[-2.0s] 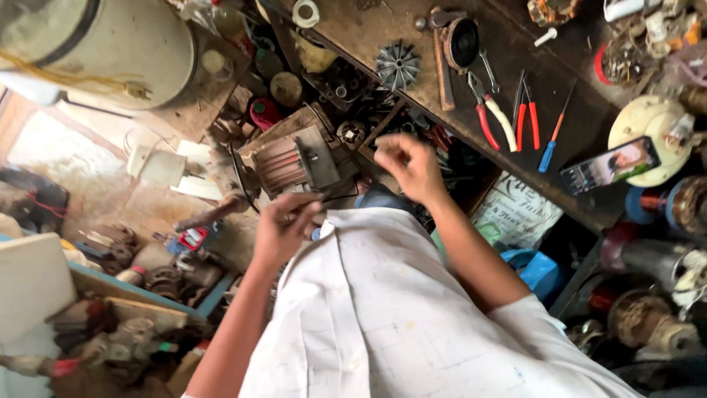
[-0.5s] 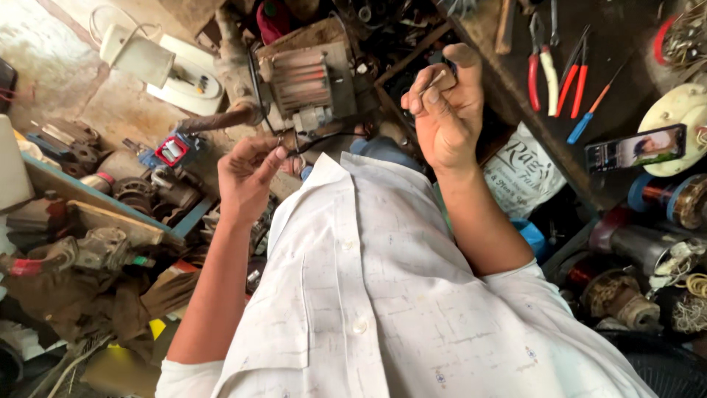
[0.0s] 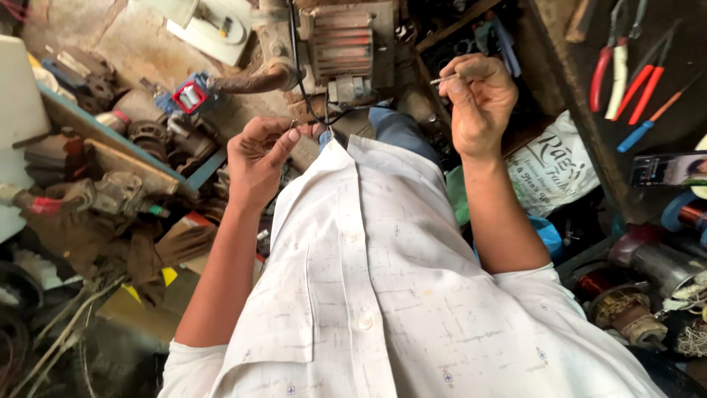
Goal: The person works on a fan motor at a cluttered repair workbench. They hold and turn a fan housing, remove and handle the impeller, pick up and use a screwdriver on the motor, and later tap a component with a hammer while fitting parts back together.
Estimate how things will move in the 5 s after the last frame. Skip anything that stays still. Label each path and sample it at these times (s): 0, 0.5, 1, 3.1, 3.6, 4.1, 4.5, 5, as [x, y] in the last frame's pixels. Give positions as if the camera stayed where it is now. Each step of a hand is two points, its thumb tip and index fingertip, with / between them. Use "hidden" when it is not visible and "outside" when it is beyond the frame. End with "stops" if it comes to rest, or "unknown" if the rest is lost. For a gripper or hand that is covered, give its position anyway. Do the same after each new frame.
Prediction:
small dark metal pin: [293, 124] [304, 131] [302, 134] [301, 146] [287, 139] [290, 131] [293, 125] [340, 104]
thin shiny metal pin: [442, 80] hidden hidden [382, 49] [381, 50] outside outside outside
left hand: [295, 134]/[293, 129] [306, 142]/[304, 138] [304, 146]/[302, 140] [304, 157]/[303, 152] [287, 153]/[296, 140] [270, 153]/[285, 144] [287, 130]/[291, 123] [333, 110]/[337, 106]
right hand: [451, 80]/[460, 70] [385, 29]/[404, 45] unknown

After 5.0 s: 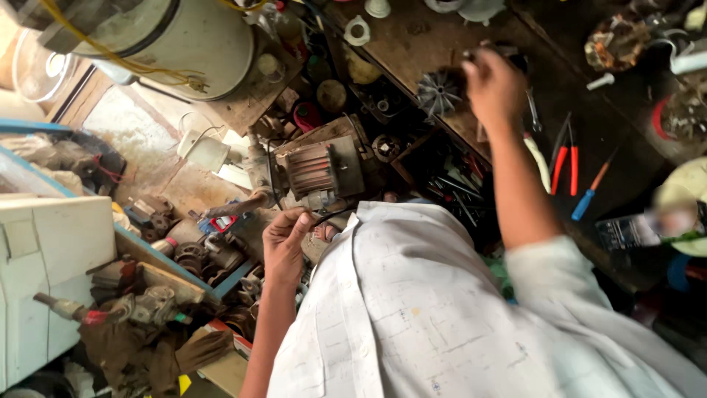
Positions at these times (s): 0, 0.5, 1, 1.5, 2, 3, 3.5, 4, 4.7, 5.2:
pliers with red and white handles: [536, 153] [526, 136] [452, 189] [367, 216] [382, 225] [398, 242] [379, 219] [391, 232] [395, 230] [384, 194]
small dark metal pin: [310, 212] [317, 166] [332, 183] [343, 228] [361, 241] [382, 268] [363, 231] [384, 263] [388, 265] hidden
left hand: [305, 218]/[309, 214] [315, 175]/[321, 168] [324, 194]/[320, 186] [338, 233]/[329, 224] [357, 253]/[350, 238] [374, 282]/[378, 269] [358, 238]/[354, 224] [380, 267]/[375, 256] [384, 266]/[381, 260] [370, 236]/[360, 212]
right hand: [470, 68]/[480, 58] [519, 153]/[532, 154] [452, 198]/[449, 196] [369, 224]/[372, 197] [379, 225]/[388, 204] [384, 222]/[386, 211] [369, 221]/[370, 196] [369, 230]/[374, 211] [388, 216]/[384, 201] [370, 190]/[379, 167]

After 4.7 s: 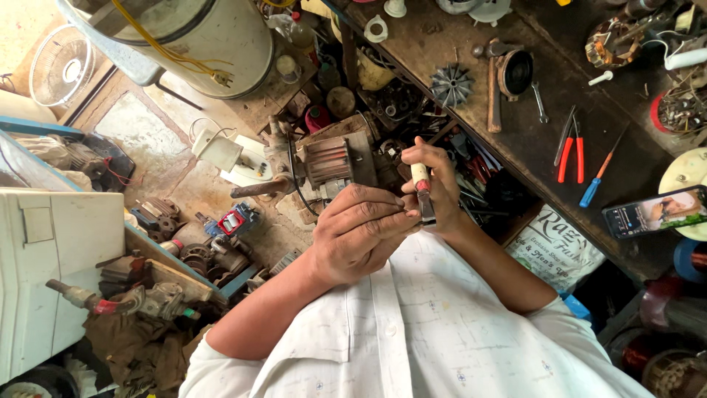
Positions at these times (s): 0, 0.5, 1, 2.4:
pliers with red and white handles: [423, 193] [413, 160] [431, 132] [448, 159]
small dark metal pin: [421, 219] hidden hidden [433, 163]
left hand: [415, 224]/[416, 210] [401, 196]/[395, 167] [401, 157]/[407, 145] [424, 175]/[430, 153]
right hand: [411, 190]/[406, 176] [391, 170]/[401, 146] [401, 121]/[424, 117] [425, 175]/[425, 163]

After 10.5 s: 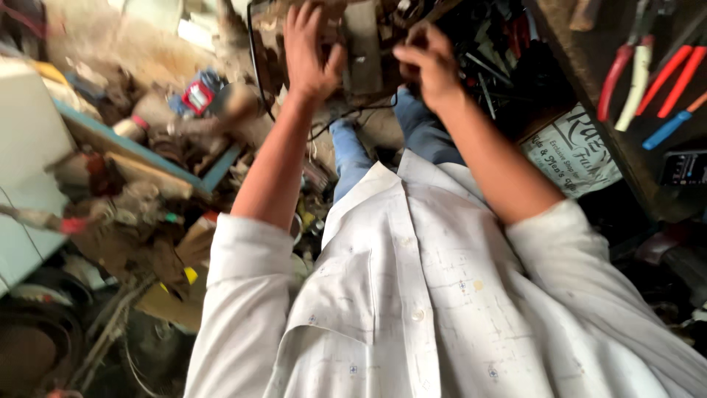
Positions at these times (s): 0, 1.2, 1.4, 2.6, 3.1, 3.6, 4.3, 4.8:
pliers with red and white handles: [626, 66] [632, 29] [630, 38] [455, 391] [490, 381] [522, 327] [539, 388] outside
small dark metal pin: hidden [312, 117] [310, 113] [409, 221] [453, 260] hidden hidden [473, 263]
left hand: [351, 40]/outside [297, 134]/[310, 113] [297, 129]/[308, 116] [396, 223]/[391, 223] [439, 264]/[441, 259] [486, 242]/[491, 210] [491, 184]/[494, 160] [448, 269]/[458, 263]
right hand: [393, 49]/[404, 40] [600, 22]/[615, 28] [619, 22]/[618, 32] [426, 195]/[450, 169] [439, 181]/[488, 148] [474, 114]/[495, 94] [465, 96]/[503, 62] [447, 199]/[447, 137]

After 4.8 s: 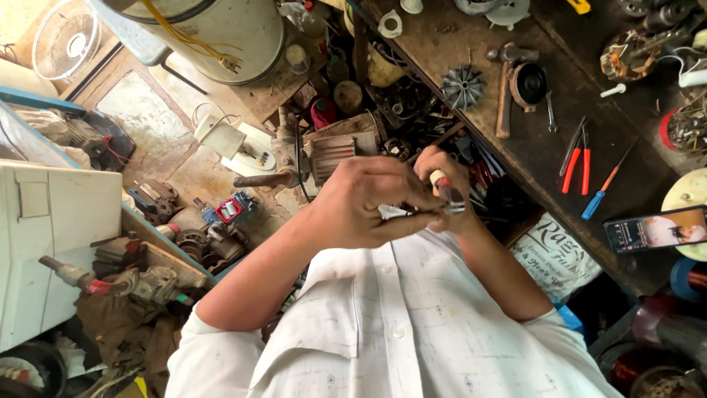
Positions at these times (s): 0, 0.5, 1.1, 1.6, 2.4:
pliers with red and white handles: [446, 191] [450, 202] [469, 184] [527, 143] [545, 173]
small dark metal pin: [442, 209] [439, 231] [432, 217] [398, 198] [372, 170]
left hand: [427, 222]/[432, 207] [422, 242]/[423, 234] [421, 221]/[421, 213] [392, 208]/[387, 194] [370, 182]/[362, 174]
right hand: [426, 203]/[424, 175] [393, 216]/[401, 191] [396, 194]/[402, 153] [489, 155]/[515, 153] [419, 145]/[423, 130]

